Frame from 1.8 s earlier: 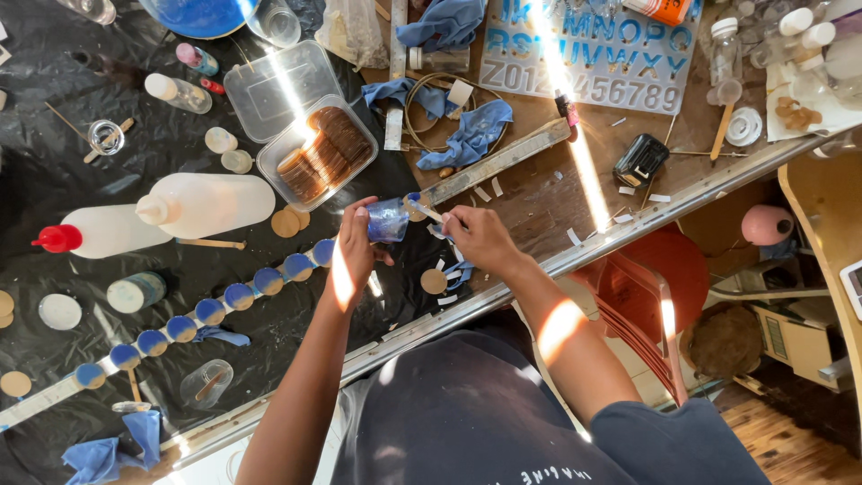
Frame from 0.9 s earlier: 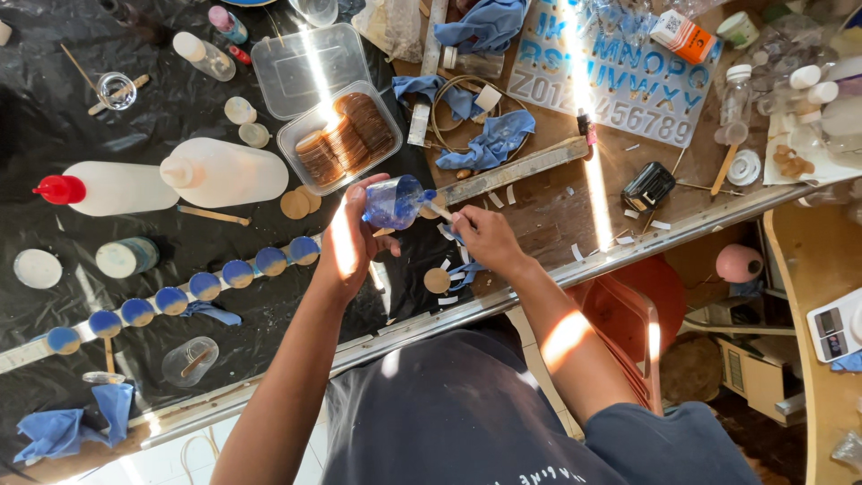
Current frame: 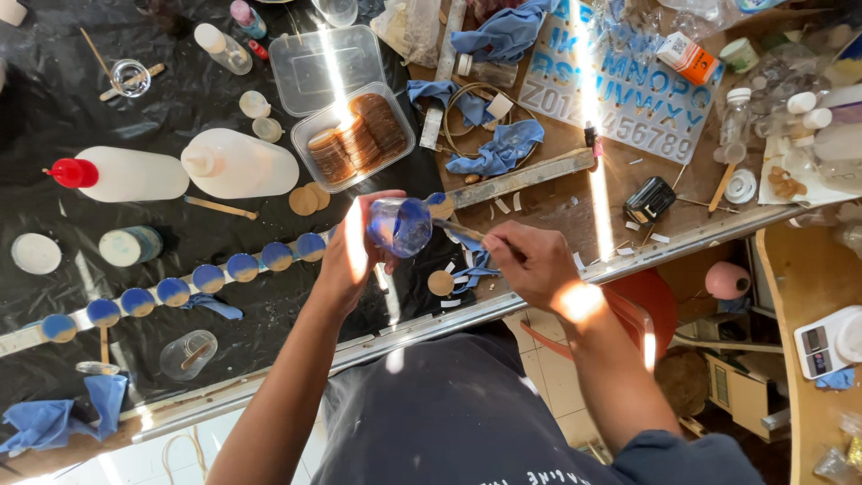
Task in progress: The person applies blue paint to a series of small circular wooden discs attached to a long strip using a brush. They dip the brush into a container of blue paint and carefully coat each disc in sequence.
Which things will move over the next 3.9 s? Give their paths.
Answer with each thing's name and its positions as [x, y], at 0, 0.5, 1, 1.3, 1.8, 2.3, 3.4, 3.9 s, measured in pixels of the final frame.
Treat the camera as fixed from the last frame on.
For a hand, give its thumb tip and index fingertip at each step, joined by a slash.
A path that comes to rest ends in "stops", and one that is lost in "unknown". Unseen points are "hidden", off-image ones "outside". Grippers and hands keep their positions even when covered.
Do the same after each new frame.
clear plastic cup of blue paint: [400, 226] [400, 252] [395, 251] [362, 231] [344, 236] [349, 239] [343, 240] [373, 246]
wooden craft stick: [461, 230] [425, 248] [410, 272] [453, 230] [459, 205] [458, 201] [452, 204] [434, 235]
left hand: [359, 204]/[398, 197] [363, 214]/[412, 218] [335, 220]/[404, 210] [304, 217]/[351, 203] [291, 214]/[340, 198] [297, 217]/[346, 201] [290, 217]/[341, 199] [321, 219]/[377, 204]
right hand: [488, 241]/[487, 251] [452, 245]/[461, 258] [432, 276]/[425, 300] [480, 244]/[471, 249] [480, 210]/[480, 205] [476, 207]/[476, 208] [471, 205]/[471, 214] [467, 238]/[462, 242]

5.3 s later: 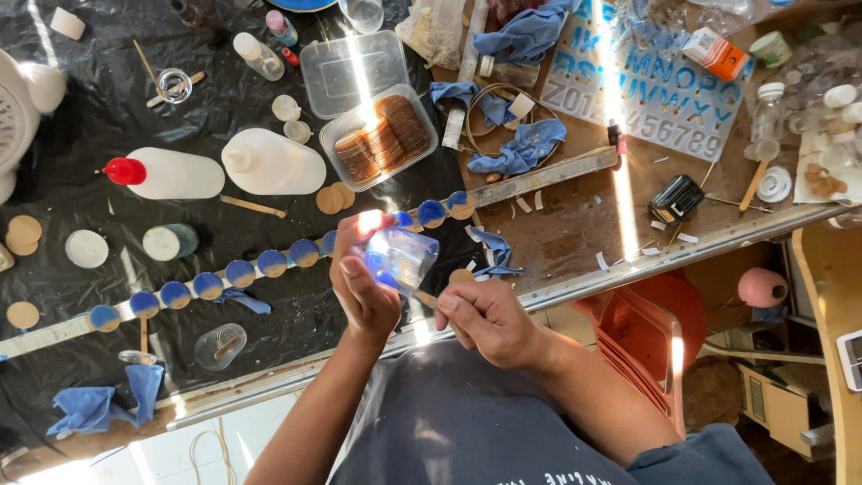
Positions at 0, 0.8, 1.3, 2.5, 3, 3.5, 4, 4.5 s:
clear plastic cup of blue paint: [400, 259] [457, 207] [461, 202] [437, 200] [433, 201] [432, 202] [427, 207] [423, 205]
wooden craft stick: [420, 295] [481, 210] [482, 208] [477, 211] [480, 206] [481, 209] [480, 207] [471, 209]
left hand: [339, 260]/[390, 217] [442, 191]/[450, 184] [449, 183]/[449, 182] [421, 175]/[431, 180] [411, 177]/[425, 183] [409, 180]/[427, 186] [406, 183]/[420, 190] [399, 184]/[417, 186]
right hand: [445, 296]/[438, 328] [489, 210]/[495, 228] [497, 211]/[509, 223] [498, 217]/[499, 231] [500, 212]/[500, 229] [501, 218]/[501, 233] [497, 215]/[498, 232] [493, 214]/[497, 223]

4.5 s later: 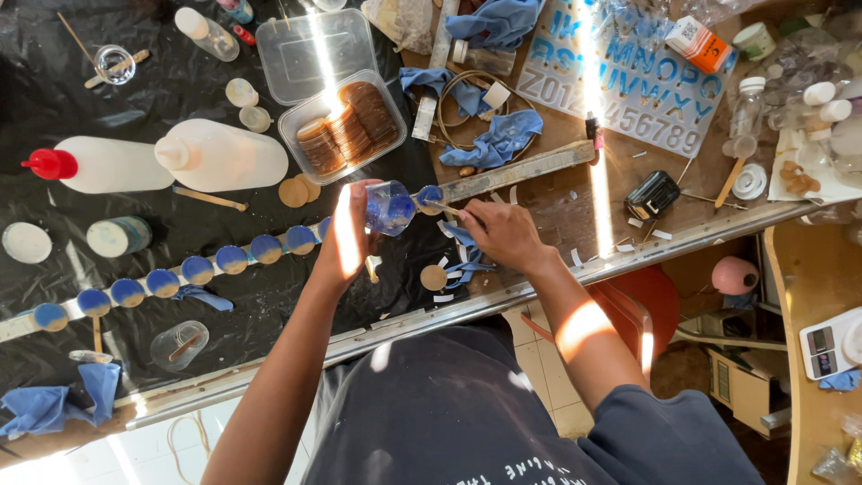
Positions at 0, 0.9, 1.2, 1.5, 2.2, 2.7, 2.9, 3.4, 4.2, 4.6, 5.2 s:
clear plastic cup of blue paint: [388, 207] [382, 210] [382, 211] [381, 210] [383, 211] [391, 236] [397, 241] [385, 229] [346, 228] [349, 229] [356, 227]
wooden craft stick: [443, 207] [439, 200] [439, 199] [438, 200] [449, 194] [412, 227] [417, 245] [427, 243] [443, 202] [449, 201] [441, 200]
left hand: [360, 186]/[383, 186] [359, 202]/[372, 188] [356, 200]/[371, 185] [360, 210]/[369, 189] [354, 188]/[373, 185] [359, 208]/[393, 199] [364, 218]/[400, 207] [342, 211]/[387, 184] [296, 221]/[335, 192] [300, 224]/[339, 199] [302, 223]/[341, 200]
right hand: [466, 213]/[470, 222] [456, 196]/[463, 193] [456, 194]/[468, 193] [455, 195]/[465, 193] [472, 191]/[475, 191] [434, 238]/[438, 237] [439, 239]/[445, 265] [453, 251]/[447, 273] [466, 201]/[469, 201] [468, 195]/[469, 209] [460, 193]/[461, 209]

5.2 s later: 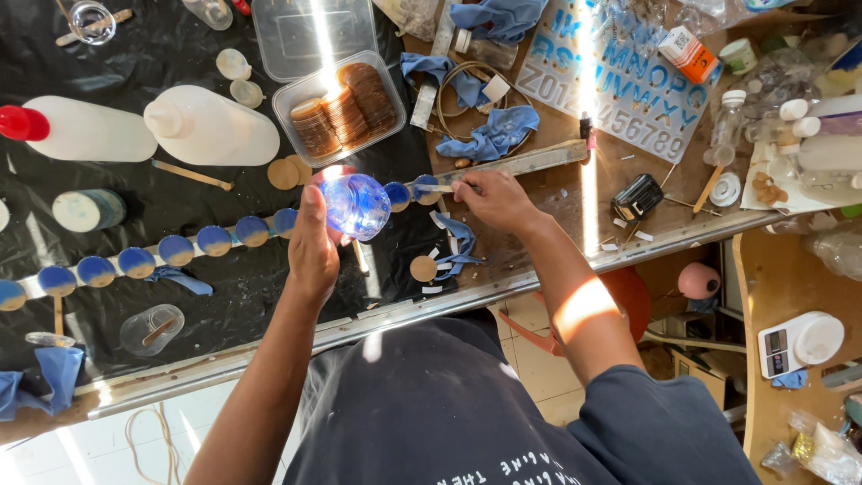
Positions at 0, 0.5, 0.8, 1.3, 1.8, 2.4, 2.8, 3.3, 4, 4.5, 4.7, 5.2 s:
clear plastic cup of blue paint: [354, 207] [348, 208] [348, 207] [351, 209] [350, 209] [353, 208] [353, 208] [356, 208] [351, 209] [374, 212] [380, 218] [377, 225]
wooden craft stick: [436, 187] [433, 188] [441, 187] [442, 195] [454, 192] [458, 190] [459, 192] [448, 190] [443, 189] [439, 205] [428, 198] [431, 219]
left hand: [299, 200]/[340, 180] [296, 199]/[336, 178] [298, 199]/[338, 178] [304, 200]/[345, 184] [297, 199]/[340, 181] [299, 201]/[341, 183] [301, 203]/[340, 180] [303, 197]/[348, 177] [297, 201]/[338, 176] [319, 193]/[366, 168] [330, 195]/[374, 176] [324, 217]/[361, 178]
right hand: [456, 182]/[456, 198] [453, 187]/[455, 201] [462, 189]/[463, 202] [460, 193]/[462, 203] [473, 191]/[474, 204] [479, 192]/[480, 202] [479, 193]/[480, 203] [466, 190]/[469, 202] [462, 189]/[465, 202] [472, 207]/[468, 216] [454, 209]/[448, 202] [448, 232]/[432, 247]

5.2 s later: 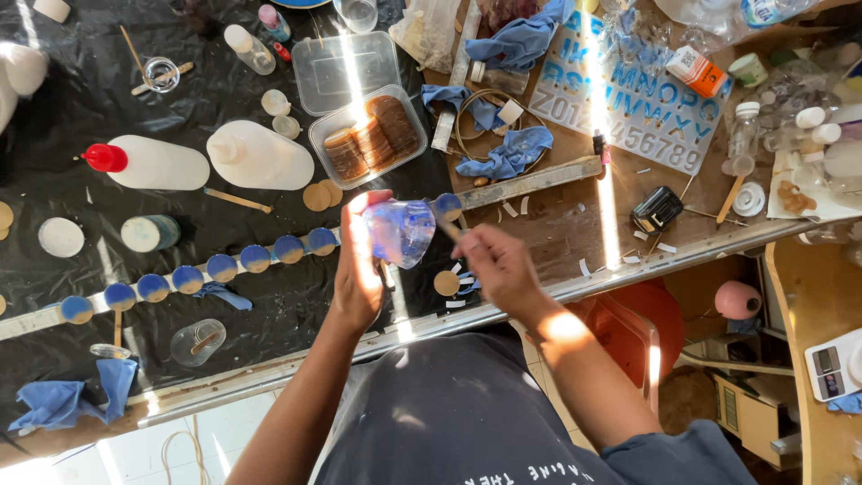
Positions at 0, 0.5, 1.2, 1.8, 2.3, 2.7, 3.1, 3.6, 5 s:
clear plastic cup of blue paint: [400, 232] [393, 230] [401, 251] [384, 261] [398, 260] [413, 265] [329, 259] [318, 254] [332, 253]
wooden craft stick: [450, 230] [430, 240] [429, 232] [432, 262] [405, 303] [418, 306] [476, 223] [465, 207] [465, 209]
left hand: [354, 224]/[386, 191] [358, 229]/[373, 192] [345, 228]/[394, 204] [324, 243]/[385, 221] [342, 274]/[386, 213] [381, 306]/[392, 249] [290, 308]/[294, 237] [279, 293]/[288, 231] [297, 282]/[306, 225]
right hand: [466, 242]/[452, 257] [457, 253]/[439, 275] [455, 238]/[461, 246] [454, 281]/[454, 283] [436, 307]/[433, 344] [460, 322]/[457, 358] [497, 244]/[494, 257] [488, 211]/[487, 208] [484, 216]/[484, 212]

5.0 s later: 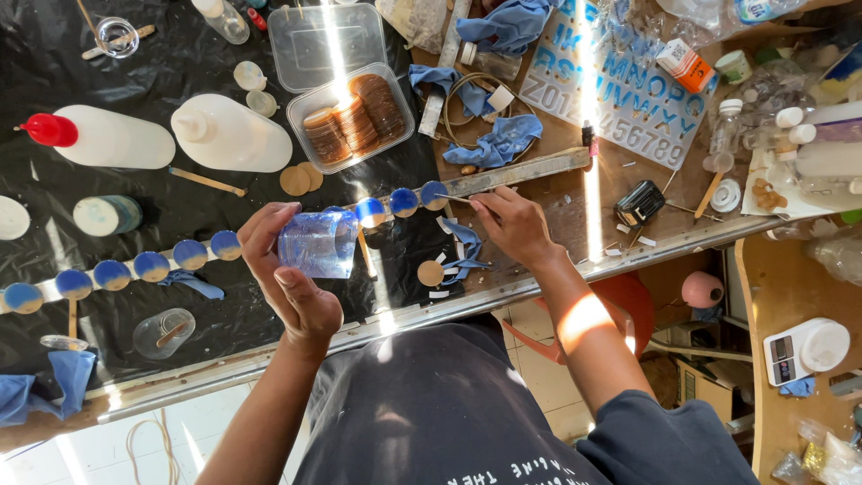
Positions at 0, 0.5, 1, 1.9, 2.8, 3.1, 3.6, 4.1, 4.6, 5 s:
right hand: [473, 206]/[473, 202] [464, 205]/[463, 203] [463, 197]/[464, 195] [469, 196]/[470, 197] [465, 202]/[466, 201] [462, 203]/[463, 204] [462, 196]/[462, 200] [465, 199]/[466, 200] [460, 196]/[459, 199] [459, 197]/[460, 199]

